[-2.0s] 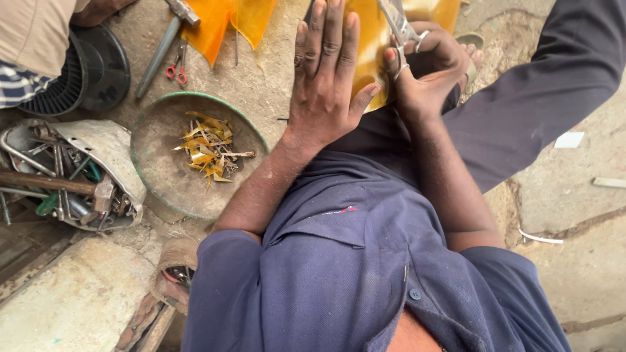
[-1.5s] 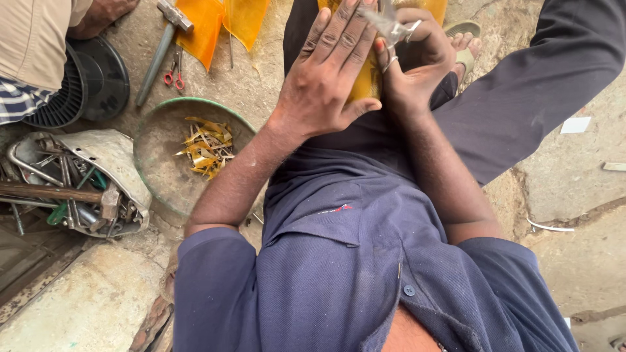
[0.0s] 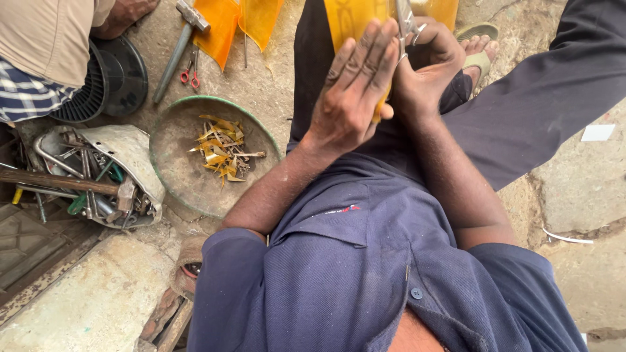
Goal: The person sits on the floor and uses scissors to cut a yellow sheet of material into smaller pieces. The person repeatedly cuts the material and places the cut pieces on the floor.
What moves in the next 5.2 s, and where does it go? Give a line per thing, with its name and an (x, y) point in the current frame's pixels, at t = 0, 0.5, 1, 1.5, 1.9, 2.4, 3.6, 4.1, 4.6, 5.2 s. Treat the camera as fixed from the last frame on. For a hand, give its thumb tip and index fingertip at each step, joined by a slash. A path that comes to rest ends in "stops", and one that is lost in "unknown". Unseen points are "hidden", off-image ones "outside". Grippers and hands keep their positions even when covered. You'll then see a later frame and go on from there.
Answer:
large metal scissors: (405, 22) (409, 22) (413, 18) (436, 48) (403, 30) (374, 34) hidden (374, 58) (361, 58) (448, 144)
printed beige card template: (377, 49) (380, 51) (387, 52) (373, 50) (373, 51) (368, 45) (368, 80) (365, 82) (355, 78) (322, 51)
large yellow sheet: (381, 29) (373, 35) (387, 33) (391, 32) (386, 32) (390, 26) (377, 83) (366, 85) (362, 78) (382, 42)
left hand: (391, 100)/(389, 41) (359, 118)/(353, 58) (405, 97)/(382, 39) (410, 92)/(378, 36) (415, 112)/(378, 38) (385, 83)/(369, 43) (371, 92)/(370, 44) (366, 82)/(363, 40) (351, 74)/(352, 62) (334, 79)/(310, 23)
right hand: (392, 38)/(405, 47) (398, 41)/(419, 50) (404, 36)/(422, 42) (397, 44)/(412, 44) (398, 41)/(417, 52) (387, 42)/(403, 53) unknown

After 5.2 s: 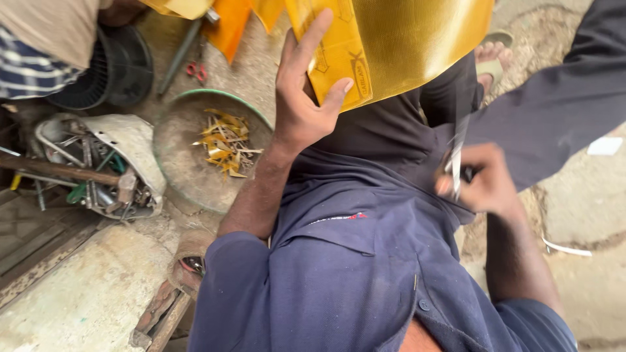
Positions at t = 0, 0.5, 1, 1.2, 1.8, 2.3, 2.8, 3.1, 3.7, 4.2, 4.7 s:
large metal scissors: (458, 152) (399, 142) (404, 139) (408, 131) (414, 113) (414, 94) (516, 67) (449, 98) (477, 30) outside (484, 61)
printed beige card template: (335, 51) (344, 72) (346, 67) (356, 71) (367, 80) (375, 94) (354, 84) (355, 56) (463, 10) (536, 30) (399, 58)
large yellow sheet: (396, 44) (401, 65) (409, 57) (412, 58) (418, 62) (423, 63) (487, 34) (487, 34) (470, 39) (519, 63) (431, 70)
folded yellow sheet piece: hidden hidden hidden hidden hidden hidden (343, 85) (320, 99) outside (280, 2) (280, 2)
left hand: (345, 80)/(324, 21) (356, 94)/(330, 39) (360, 92)/(330, 35) (368, 103)/(342, 44) (378, 124)/(359, 65) (382, 142)/(370, 82) (357, 141)/(311, 71) (341, 119)/(318, 88) outside (417, 34)/outside (333, 87)/(334, 88)
right hand: (430, 186)/(438, 178) (401, 197)/(411, 196) (398, 193)/(432, 193) (401, 186)/(424, 189) (405, 169)/(427, 174) (407, 151)/(406, 152) (429, 117)/(422, 83) (380, 100)/(400, 91) (475, 19)/(486, 17) (559, 73)/(575, 71) (424, 95)/(427, 97)

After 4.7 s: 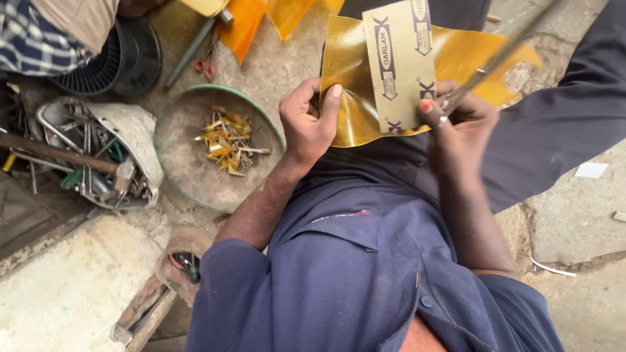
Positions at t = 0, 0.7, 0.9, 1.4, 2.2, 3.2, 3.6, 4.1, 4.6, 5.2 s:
large metal scissors: (479, 74) (426, 67) (405, 64) (461, 78) (406, 70) (414, 73) (398, 65) (414, 72) (410, 182) (398, 150)
printed beige card template: (401, 66) (391, 71) (381, 67) (384, 68) (379, 76) (373, 77) (372, 82) (365, 78) (350, 89) (355, 91)
large yellow sheet: (430, 78) (405, 68) (423, 55) (412, 64) (416, 66) (414, 63) (402, 67) (392, 70) (393, 87) (403, 83)
left hand: (337, 88)/(338, 90) (326, 83)/(323, 91) (345, 93)/(340, 88) (382, 96)/(371, 64) (371, 111)/(372, 52) (393, 114)/(380, 46) (346, 97)/(332, 67) (363, 96)/(354, 55) (346, 95)/(322, 43) (351, 100)/(324, 48)
right hand: (422, 102)/(425, 105) (395, 109)/(410, 128) (389, 108)/(406, 125) (409, 94)/(412, 100) (390, 88)/(409, 108) (394, 85)/(412, 104) (388, 85)/(406, 105) (394, 89)/(413, 105) (411, 226)/(423, 222) (392, 201)/(412, 203)

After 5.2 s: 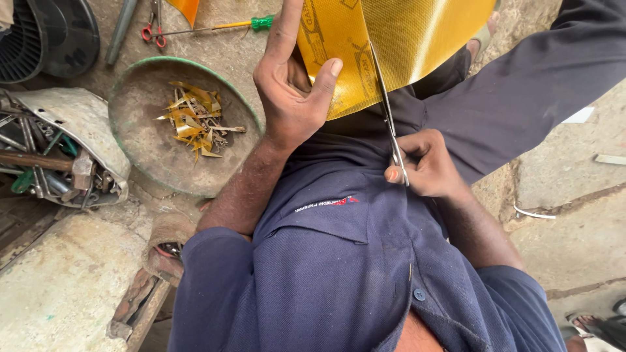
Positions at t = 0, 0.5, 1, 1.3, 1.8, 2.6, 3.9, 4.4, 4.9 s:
large metal scissors: (388, 117) (394, 108) (405, 90) (411, 72) (406, 52) (550, 55) (480, 54) (412, 43) outside
printed beige card template: (337, 54) (347, 56) (354, 64) (362, 67) (364, 70) (461, 6) (382, 36) (385, 22) (388, 19)
large yellow sheet: (396, 41) (402, 40) (403, 39) (410, 34) (412, 29) outside outside outside outside
left hand: (333, 65)/(295, 0) (343, 71)/outside (358, 88)/(319, 18) (365, 101)/(332, 29) (360, 111)/(336, 40) outside (347, 60)/outside (324, 15)/(330, 9) (327, 57)/(323, 54)
right hand: (386, 177)/(405, 174) (388, 170)/(408, 165) (391, 154)/(417, 154) (400, 143)/(400, 139) (398, 119)/(410, 122) (452, 52)/(466, 50) (388, 79)/(374, 51) (388, 52)/(412, 59) (396, 35)/(427, 52)

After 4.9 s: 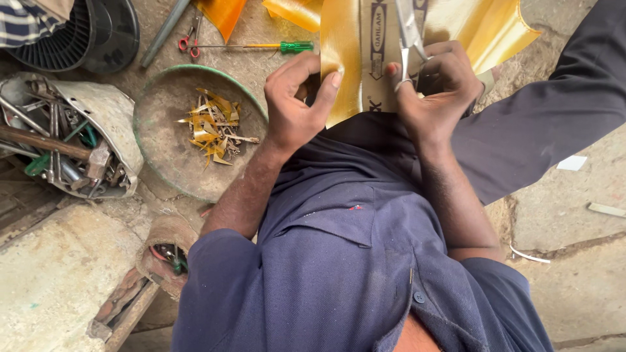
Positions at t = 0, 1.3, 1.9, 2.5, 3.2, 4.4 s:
large metal scissors: (409, 34) (443, 50) (420, 46) (423, 55) (430, 54) (479, 62)
large yellow sheet: (435, 34) (446, 33) (452, 41) (444, 45) (445, 47) (442, 36)
left hand: (336, 74)/(333, 72) (392, 108)/(393, 43) (399, 122)/(375, 34) (403, 95)/(389, 27) (389, 95)/(390, 30) (418, 111)/(407, 31)
right hand: (395, 64)/(421, 80) (415, 58)/(426, 73) (403, 70)/(424, 76) (407, 66)/(426, 74) (406, 62)/(422, 71) (419, 63)/(412, 59)

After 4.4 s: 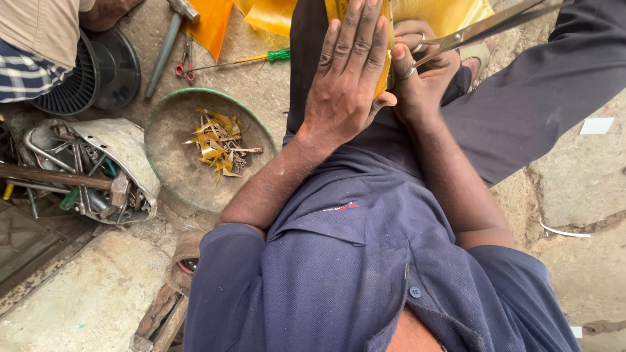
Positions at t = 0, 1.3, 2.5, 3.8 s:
large metal scissors: (460, 39) (414, 51) (414, 63) (394, 116)
printed beige card template: (370, 44) (367, 40) (353, 43) (342, 61)
large yellow sheet: (416, 20) (419, 26) (400, 27) (393, 47)
left hand: (403, 100)/(381, 20) (367, 73)/(364, 33) (352, 57)/(346, 12) (338, 67)/(316, 25)
right hand: (396, 50)/(391, 47) (377, 59)/(384, 51) (384, 67)/(404, 77) (393, 170)/(404, 170)

